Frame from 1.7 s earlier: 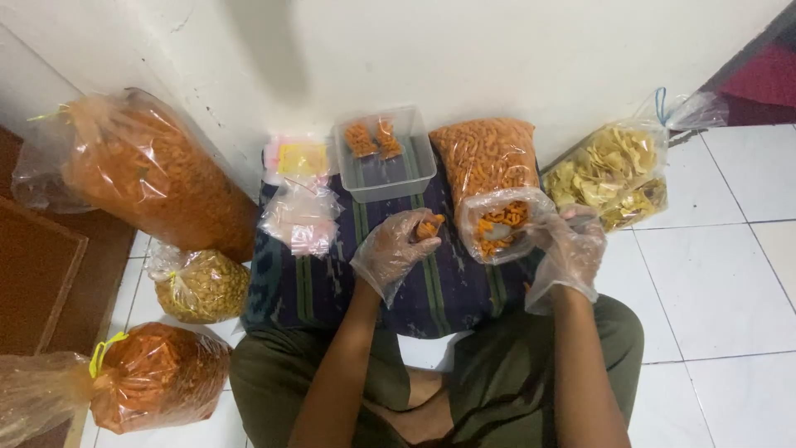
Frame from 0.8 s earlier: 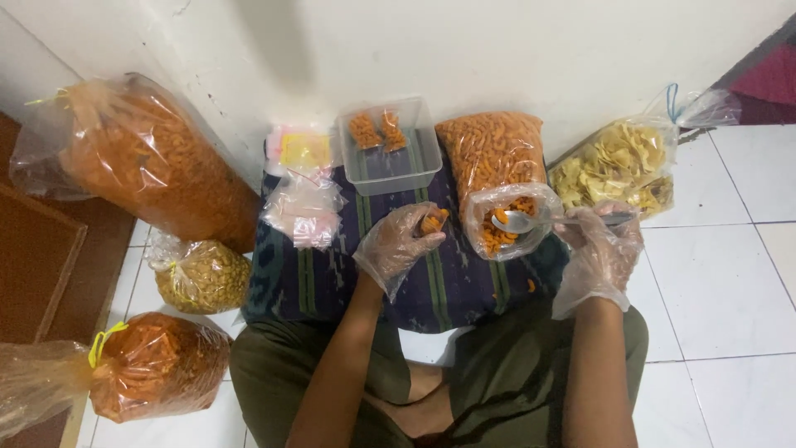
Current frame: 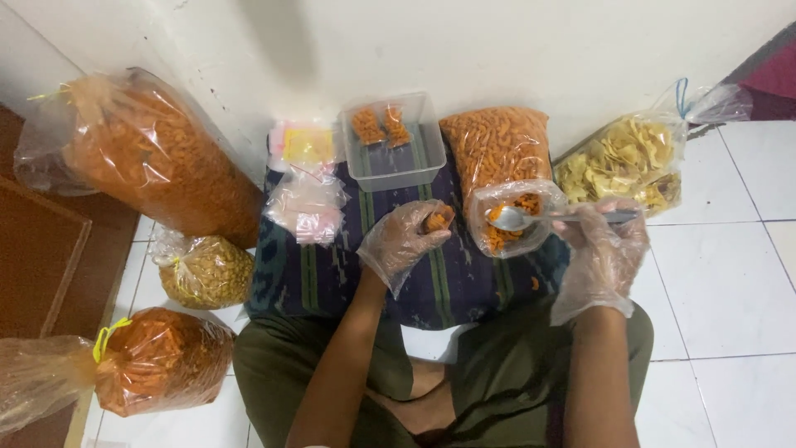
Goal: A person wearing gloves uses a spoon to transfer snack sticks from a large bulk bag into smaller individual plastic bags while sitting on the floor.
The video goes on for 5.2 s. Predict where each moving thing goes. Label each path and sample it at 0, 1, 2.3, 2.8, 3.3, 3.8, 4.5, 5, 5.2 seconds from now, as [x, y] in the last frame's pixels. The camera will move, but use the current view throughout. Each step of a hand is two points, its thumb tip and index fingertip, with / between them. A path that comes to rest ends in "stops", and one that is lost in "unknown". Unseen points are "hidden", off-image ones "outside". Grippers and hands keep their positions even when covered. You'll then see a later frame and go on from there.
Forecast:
metal spoon: [540, 218] [556, 225] [535, 233] [557, 228] [531, 220] [474, 213] [519, 212] [530, 234] [532, 231]
right hand: [580, 206]/[601, 212] [589, 215]/[595, 218] [548, 219]/[556, 215] [572, 215]/[599, 215] [561, 207]/[584, 205] [500, 210]/[496, 217] [556, 214]/[550, 210] [540, 219]/[551, 216] [550, 216]/[563, 216]

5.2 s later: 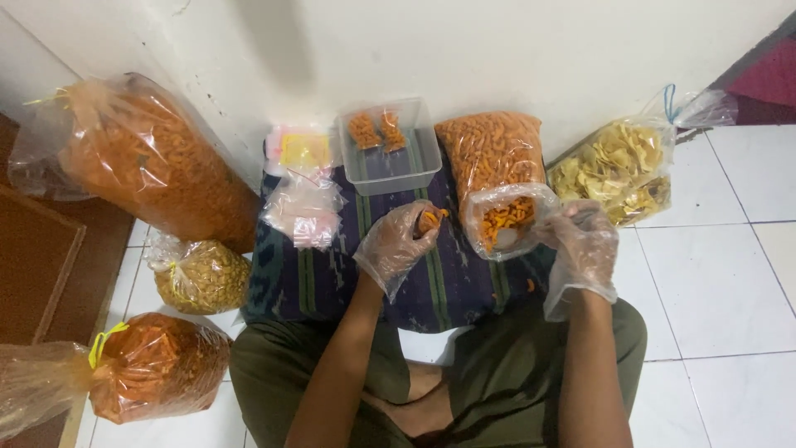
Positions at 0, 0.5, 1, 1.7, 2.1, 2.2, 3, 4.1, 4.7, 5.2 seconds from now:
metal spoon: [527, 231] [544, 224] [526, 230] [547, 218] [475, 216] [461, 217] [464, 218] [533, 231] [546, 225] [553, 224]
right hand: [545, 216]/[558, 216] [566, 211]/[594, 207] [538, 213]/[548, 211] [579, 206]/[603, 206] [498, 207]/[502, 215] [488, 224]/[480, 228] [480, 230]/[475, 230] [546, 214]/[554, 216] [557, 222]/[579, 217] [575, 210]/[599, 211]

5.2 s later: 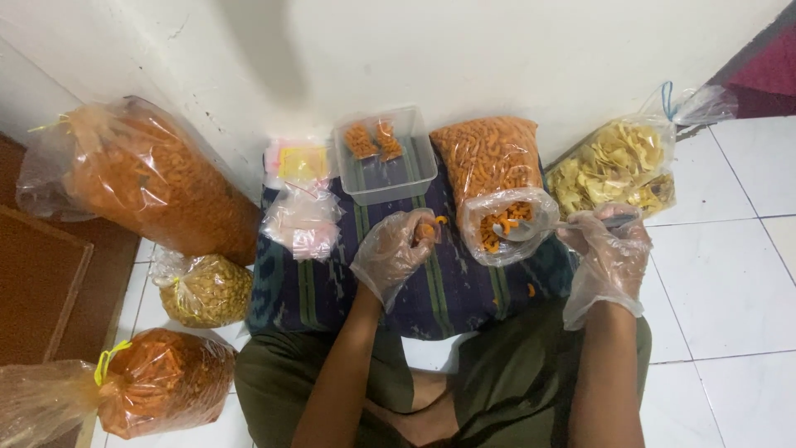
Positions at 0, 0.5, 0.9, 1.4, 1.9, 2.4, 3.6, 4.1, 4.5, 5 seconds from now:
metal spoon: [547, 228] [541, 228] [532, 228] [542, 226] [549, 224] [527, 237] [529, 240] [547, 243] [560, 230] [476, 199]
left hand: [432, 242]/[435, 221] [428, 236]/[432, 221] [415, 234]/[421, 197] [428, 242]/[421, 203] [431, 231]/[428, 228] [440, 233]/[426, 219] [440, 236]/[428, 220] [441, 236]/[430, 220] [445, 230]/[434, 216] [446, 226]/[432, 209]
right hand: [569, 213]/[593, 214] [567, 214]/[589, 214] [569, 218]/[575, 216] [575, 208]/[579, 210] [584, 212]/[598, 216] [538, 221]/[550, 220] [551, 224]/[565, 222] [568, 234]/[584, 239] [595, 216]/[616, 217] [493, 181]/[500, 182]

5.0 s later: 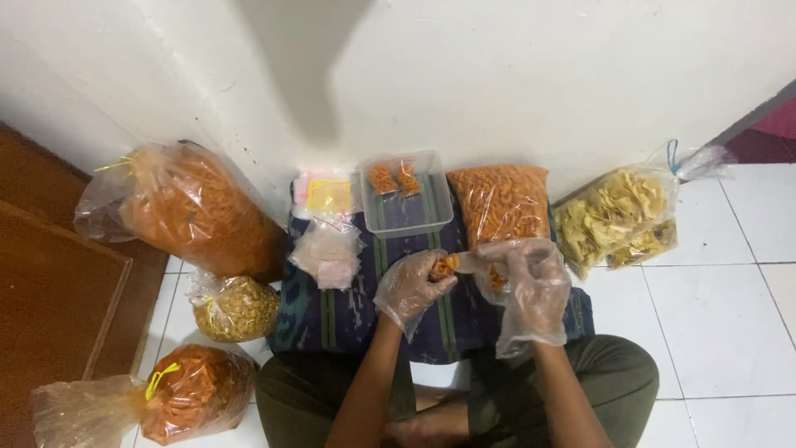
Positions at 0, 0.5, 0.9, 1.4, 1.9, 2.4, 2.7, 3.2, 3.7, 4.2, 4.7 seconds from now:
metal spoon: [485, 264] [531, 270] [536, 294] [537, 286] [546, 283] [477, 261] [513, 267] [520, 288] [538, 288] [468, 263] [447, 263]
right hand: [501, 249]/[507, 252] [573, 269]/[566, 274] [556, 291]/[559, 291] [553, 278]/[567, 280] [575, 278]/[591, 282] [506, 263]/[505, 269] [538, 275]/[534, 276] [538, 286]/[544, 286] [567, 286]/[587, 291] [506, 267]/[501, 269] [457, 272]/[450, 268]

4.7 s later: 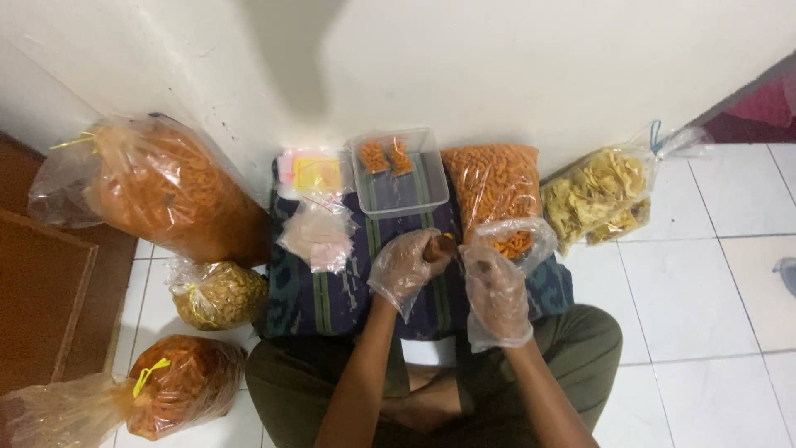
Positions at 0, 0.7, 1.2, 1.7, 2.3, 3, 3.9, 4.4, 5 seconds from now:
metal spoon: [459, 250] [533, 258] [532, 273] [547, 271] [483, 252] [453, 254] [447, 253] [446, 253] [453, 250]
right hand: [467, 259]/[463, 256] [561, 270]/[555, 270] [532, 269]/[544, 271] [574, 269]/[590, 276] [517, 252]/[527, 257] [466, 267]/[463, 255] [460, 267]/[456, 268] [461, 268]/[454, 262] [464, 269]/[453, 254]

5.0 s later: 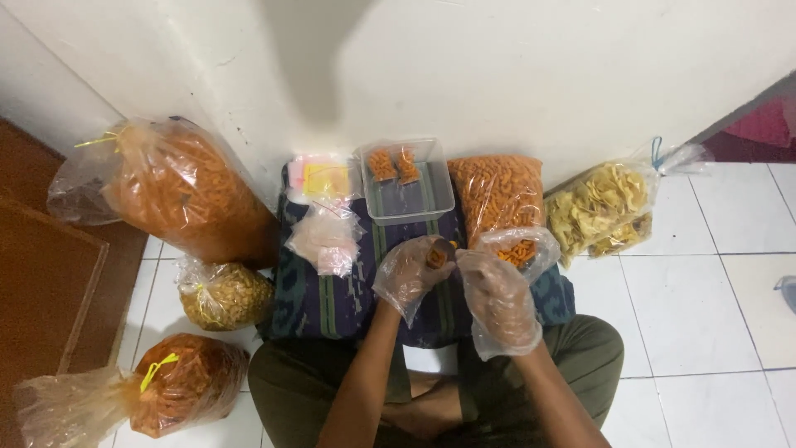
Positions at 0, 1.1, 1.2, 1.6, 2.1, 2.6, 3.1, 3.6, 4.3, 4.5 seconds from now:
metal spoon: [455, 254] [574, 275] [558, 274] [530, 275] [549, 274] [504, 253] [532, 269] [534, 281] [531, 289] [531, 289]
right hand: [467, 272]/[455, 257] [608, 274]/[614, 272] [585, 272]/[590, 270] [539, 269]/[547, 270] [571, 272]/[590, 278] [533, 253]/[550, 259] [561, 281]/[559, 281] [554, 283]/[558, 283] [540, 275]/[536, 272] [463, 265]/[462, 254]

